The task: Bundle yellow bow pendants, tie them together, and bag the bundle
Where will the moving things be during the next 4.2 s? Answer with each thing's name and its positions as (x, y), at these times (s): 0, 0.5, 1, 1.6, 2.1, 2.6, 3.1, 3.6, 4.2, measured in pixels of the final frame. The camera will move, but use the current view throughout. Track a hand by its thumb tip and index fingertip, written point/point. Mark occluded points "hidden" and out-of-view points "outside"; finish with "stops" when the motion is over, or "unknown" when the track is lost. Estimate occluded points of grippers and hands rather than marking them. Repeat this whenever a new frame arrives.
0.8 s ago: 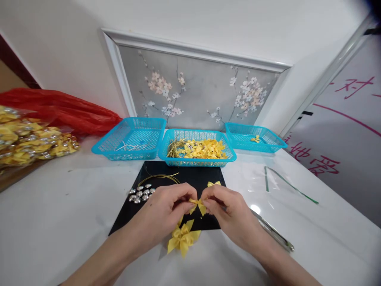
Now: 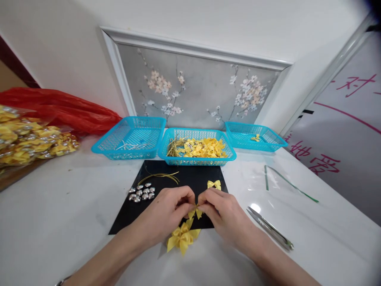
small yellow ribbon bow: (196, 210) (199, 205) (199, 204) (200, 201) (202, 201) (201, 198) (213, 192) (213, 195) (210, 196)
left hand: (188, 206)/(192, 212) (199, 199)/(195, 206) (199, 196)/(196, 203) (200, 190)/(194, 199) (199, 196)/(197, 186) (195, 185)/(199, 188) (187, 177)/(188, 176) (183, 176)/(186, 177) (186, 180)/(189, 181)
right hand: (205, 203)/(204, 211) (207, 201)/(208, 206) (208, 199)/(208, 206) (208, 200)/(209, 206) (209, 198)/(206, 198) (205, 191)/(207, 202) (221, 175)/(221, 181) (218, 191)/(219, 199) (214, 199)/(207, 193)

